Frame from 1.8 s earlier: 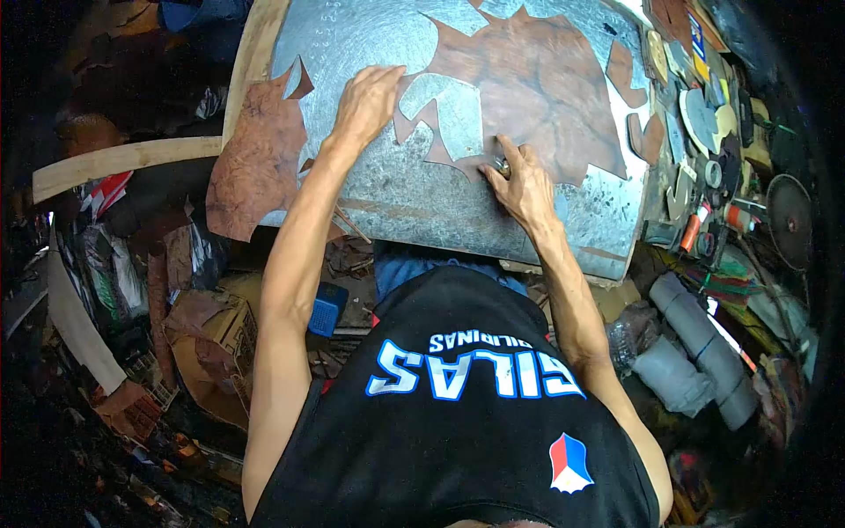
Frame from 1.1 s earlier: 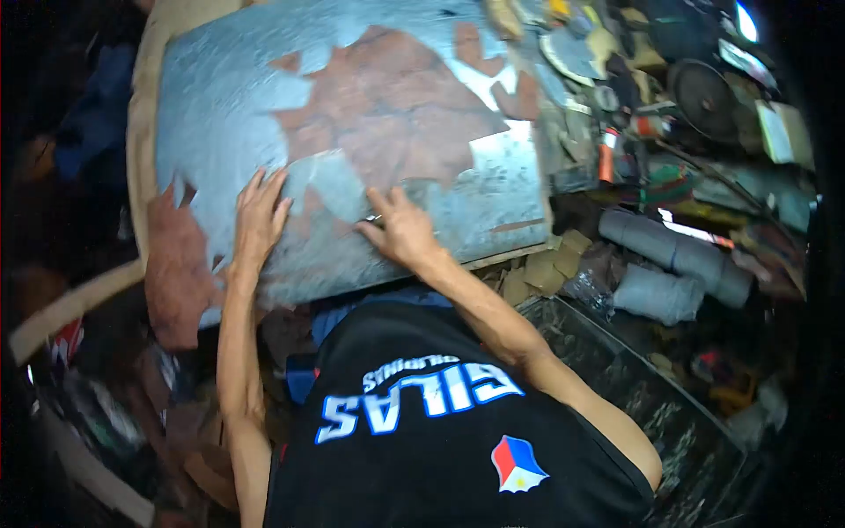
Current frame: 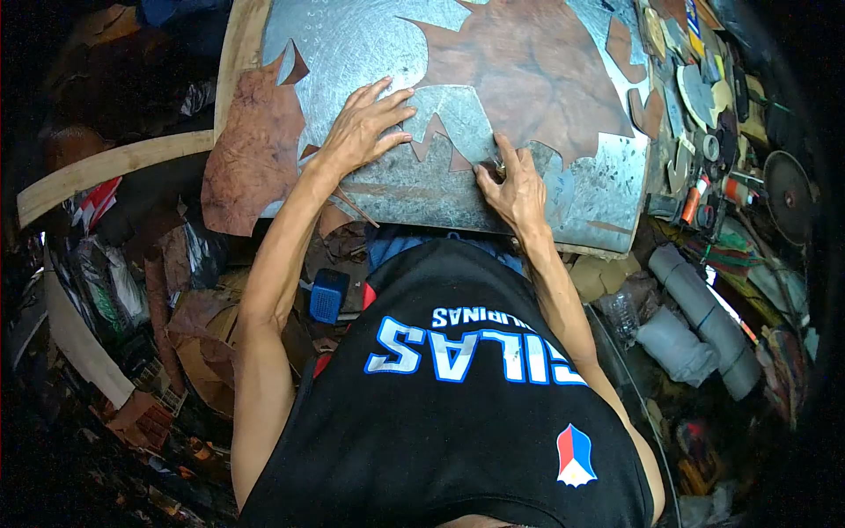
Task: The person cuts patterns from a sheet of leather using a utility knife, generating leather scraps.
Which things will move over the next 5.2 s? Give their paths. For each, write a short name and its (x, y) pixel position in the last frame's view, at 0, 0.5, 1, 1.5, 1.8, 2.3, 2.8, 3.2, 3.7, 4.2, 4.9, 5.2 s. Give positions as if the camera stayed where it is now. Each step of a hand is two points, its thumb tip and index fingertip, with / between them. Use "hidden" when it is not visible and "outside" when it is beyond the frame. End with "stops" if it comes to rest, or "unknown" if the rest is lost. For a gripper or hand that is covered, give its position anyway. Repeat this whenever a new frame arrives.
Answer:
utility knife: (496, 170) (497, 170) (496, 168) (496, 167) (499, 167) (497, 166) (530, 161) (449, 197) (410, 111) (402, 107) (408, 128) (408, 139)
V-shaped metal pattern template: (457, 114) (456, 112) (456, 111) (456, 110) (459, 110) (459, 111) (463, 116) (460, 116) (464, 136) (465, 137) (463, 136) (453, 135)
left hand: (407, 140)/(412, 111) (407, 137)/(410, 108) (407, 133)/(411, 106) (408, 134)/(410, 107) (407, 136)/(412, 110) (410, 135)/(414, 111) (408, 132)/(413, 111) (418, 133)/(412, 120) (485, 138)/(463, 111) (478, 154)/(464, 115) (476, 161)/(470, 121) (473, 158)/(461, 117)
right hand: (480, 170)/(500, 135) (479, 169)/(498, 136) (479, 168)/(498, 136) (477, 168)/(498, 135) (478, 167)/(496, 134) (481, 167)/(499, 135) (512, 157)/(525, 143) (452, 210)/(452, 181) (395, 116)/(408, 111) (390, 102)/(414, 98) (399, 134)/(412, 117) (400, 144)/(413, 131)

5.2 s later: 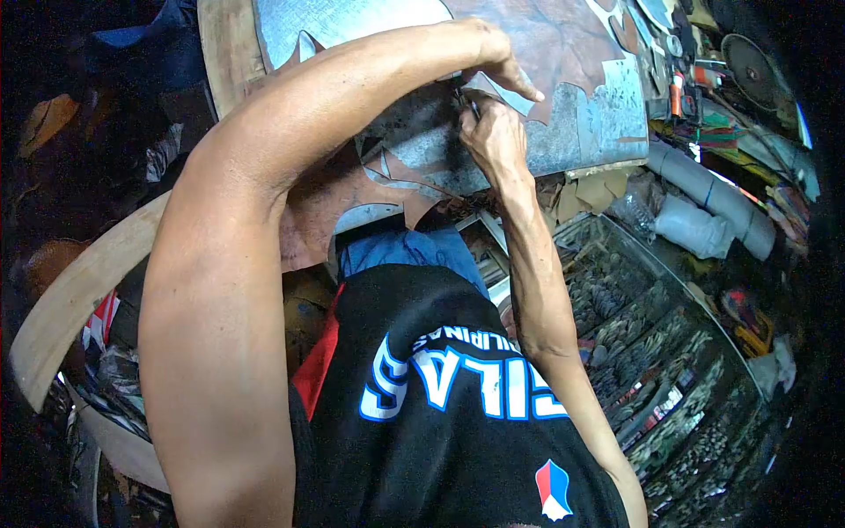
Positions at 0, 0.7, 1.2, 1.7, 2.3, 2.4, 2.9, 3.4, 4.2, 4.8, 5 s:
utility knife: (470, 106) (477, 116) (482, 115) (486, 113) (494, 107) (496, 106) (489, 95) (473, 68) (484, 62) (497, 86) (508, 99)
V-shaped metal pattern template: (504, 92) (507, 76) (502, 72) (498, 68) (493, 63) (494, 64) (477, 61) (508, 85) (504, 78) (493, 60) (494, 64)
left hand: (542, 109)/(496, 75) (463, 89)/(469, 75) (457, 90)/(467, 73) (464, 85)/(467, 78) (462, 91)/(465, 79) (462, 93)/(465, 79) (455, 96)/(461, 69) (458, 96)/(457, 71) (458, 94)/(458, 72) (457, 92)/(465, 68) (456, 91)/(464, 68)
right hand: (467, 111)/(469, 97) (472, 119)/(473, 108) (489, 122)/(482, 109) (503, 119)/(491, 108) (510, 111)/(498, 105) (514, 111)/(502, 105) (512, 87)/(491, 91) (493, 68)/(477, 76) (506, 52)/(486, 55) (508, 94)/(501, 83) (517, 106)/(510, 97)

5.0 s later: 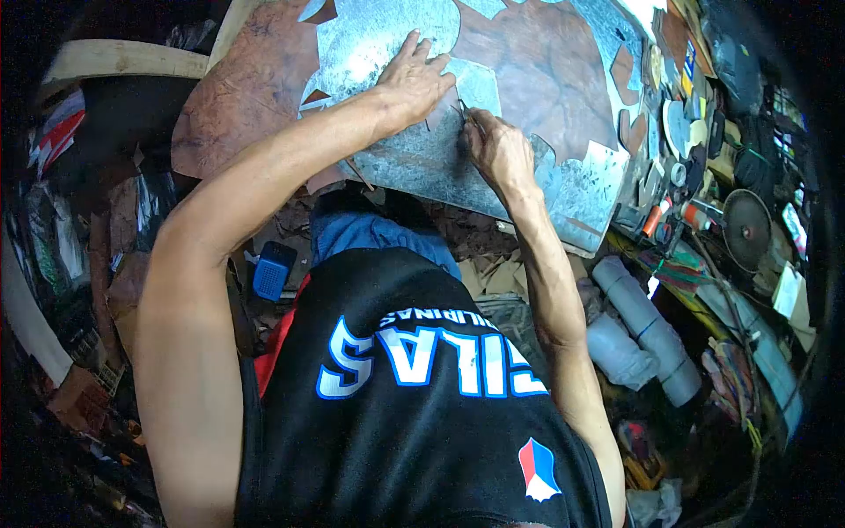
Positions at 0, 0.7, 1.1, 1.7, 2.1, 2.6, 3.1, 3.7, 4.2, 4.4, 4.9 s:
utility knife: (467, 116) (476, 137) (485, 147) (496, 164) (483, 164) (477, 183) (461, 142) (415, 140) (467, 131) (464, 126) (465, 116)
V-shaped metal pattern template: (474, 83) (484, 101) (483, 100) (478, 94) (486, 99) (489, 111) (487, 113) (479, 111) (485, 96) (480, 93) (480, 90)
left hand: (423, 90)/(444, 75) (466, 108)/(462, 88) (462, 104)/(468, 92) (458, 129)/(472, 109) (459, 118)/(468, 115) (454, 101)/(453, 98) (461, 94)/(456, 91) (460, 88)/(457, 87) (455, 80)/(454, 78) (437, 78)/(455, 70) (428, 85)/(462, 69)
right hand: (472, 126)/(471, 116) (480, 146)/(478, 134) (494, 159)/(489, 146) (504, 174)/(500, 161) (501, 192)/(489, 164) (469, 207)/(474, 166) (464, 152)/(477, 141) (422, 157)/(431, 135) (468, 144)/(484, 130) (458, 140)/(479, 134) (460, 135)/(476, 127)

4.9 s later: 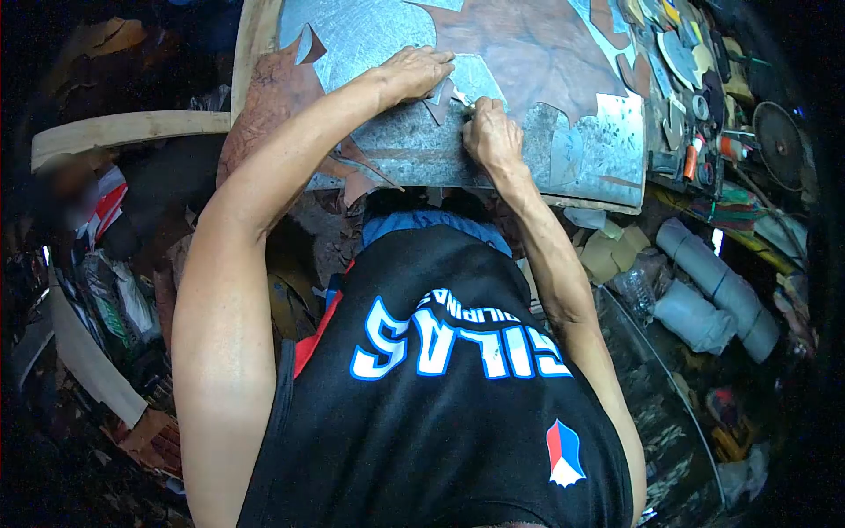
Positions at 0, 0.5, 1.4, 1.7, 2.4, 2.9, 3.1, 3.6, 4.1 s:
utility knife: (466, 103) (483, 95) (598, 269) (609, 121) (436, 46) (437, 48) (439, 49) (455, 50) (492, 52)
left hand: (425, 86)/(450, 63) (424, 86)/(451, 66) (482, 118)/(453, 77) (482, 119)/(454, 77) (473, 119)/(452, 77) stops
right hand: (467, 121)/(480, 110) (462, 90)/(466, 104) (589, 264)/(600, 261) (603, 127)/(603, 106) (443, 45)/(429, 46) (446, 45)/(433, 45) (451, 46)/(437, 44) (468, 51)/(452, 44) (503, 53)/(493, 48)

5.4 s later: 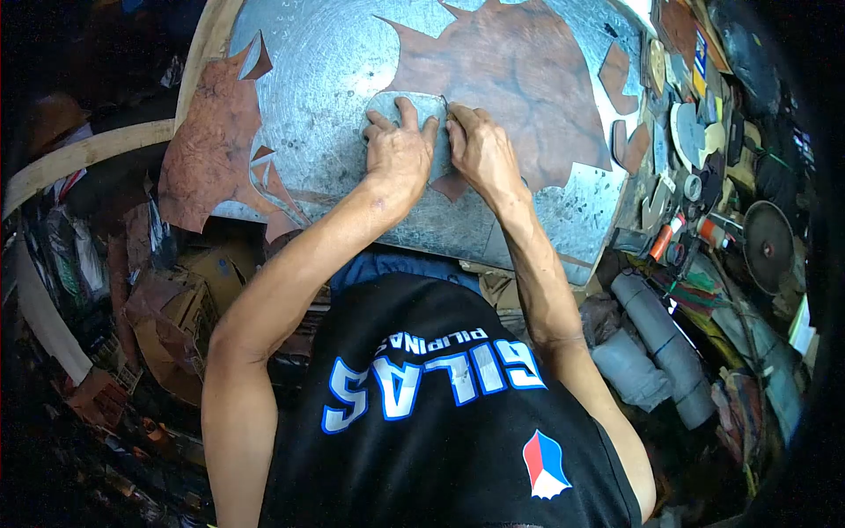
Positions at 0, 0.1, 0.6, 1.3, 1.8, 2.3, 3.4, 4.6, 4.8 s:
utility knife: (450, 115) (450, 119) (470, 198) (443, 183) (447, 177) (466, 170) (498, 133) (481, 201) (532, 209)
V-shaped metal pattern template: (422, 115) (424, 115) (432, 131) (426, 120) (426, 118) (425, 118) (428, 133) (407, 94) (457, 126)
V-shaped brown leather piece: hidden hidden hidden hidden hidden hidden hidden (474, 121) (520, 140)
left hand: (413, 169)/(428, 118) (413, 168)/(428, 118) (412, 168)/(428, 117) (409, 160)/(426, 116) (411, 162)/(429, 116) (412, 166)/(429, 120) (415, 143)/(394, 97) (407, 142)/(426, 151) (453, 172)/(467, 183)
right hand: (455, 123)/(456, 106) (455, 130)/(455, 112) (471, 208)/(473, 190) (462, 187)/(447, 179) (468, 180)/(449, 171) (480, 173)/(469, 163) (491, 135)/(490, 125) (481, 175)/(461, 171) (522, 191)/(516, 198)

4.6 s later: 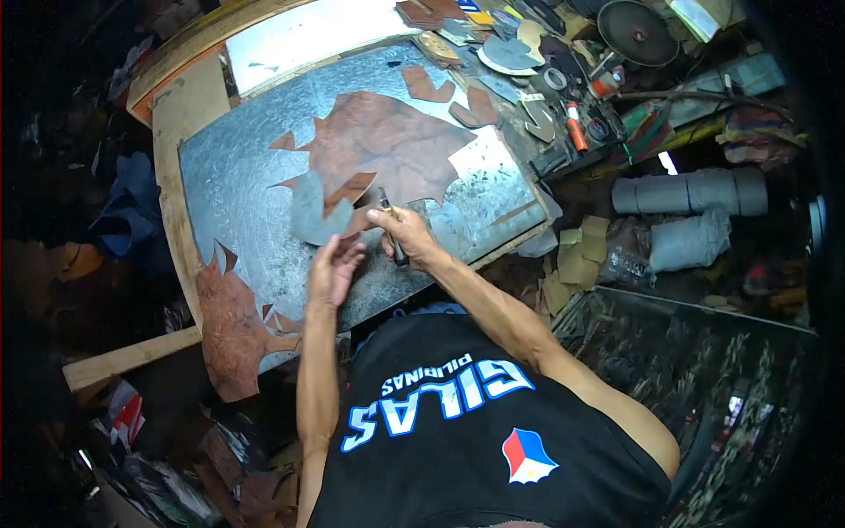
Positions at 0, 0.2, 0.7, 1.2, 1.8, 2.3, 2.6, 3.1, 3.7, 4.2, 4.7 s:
utility knife: (392, 227) (430, 204) (464, 74) (456, 80) (478, 200) (519, 180) (519, 182) (521, 180) (524, 181) (535, 170) (429, 203)
V-shaped metal pattern template: (310, 211) (351, 205) (342, 199) (342, 200) (439, 182) (483, 166) (486, 165) (485, 166) (488, 165) (489, 151) (399, 202)
large brown leather sheet: (383, 145) (383, 145) (383, 145) (383, 145) (383, 145) (383, 145) (383, 145) (383, 145) (382, 163) (400, 195) (398, 182)
V-shaped brown leather piece: (350, 193) (385, 178) (422, 79) (423, 92) stops
oval metal pattern template: hidden hidden (451, 223) (451, 223) (451, 226) (451, 227) (454, 234) (251, 250) (266, 241) stops
left hand: (332, 236)/(348, 233) (372, 230)/(388, 231) (363, 224)/(369, 235) (361, 224)/(365, 235) (461, 216)/(466, 236) (477, 270)/(469, 236) (466, 272)/(469, 253) (277, 268)/(265, 254) (322, 181)/(308, 172) (384, 252)/(375, 252) (362, 264)/(349, 255)
right hand: (373, 213)/(370, 223) (412, 201)/(417, 209) (458, 83)/(459, 81) (455, 92)/(456, 92) (469, 196)/(467, 198) (505, 179)/(510, 184) (507, 178)/(512, 184) (508, 177)/(512, 182) (511, 177)/(511, 178) (517, 167)/(516, 161) (425, 215)/(417, 189)

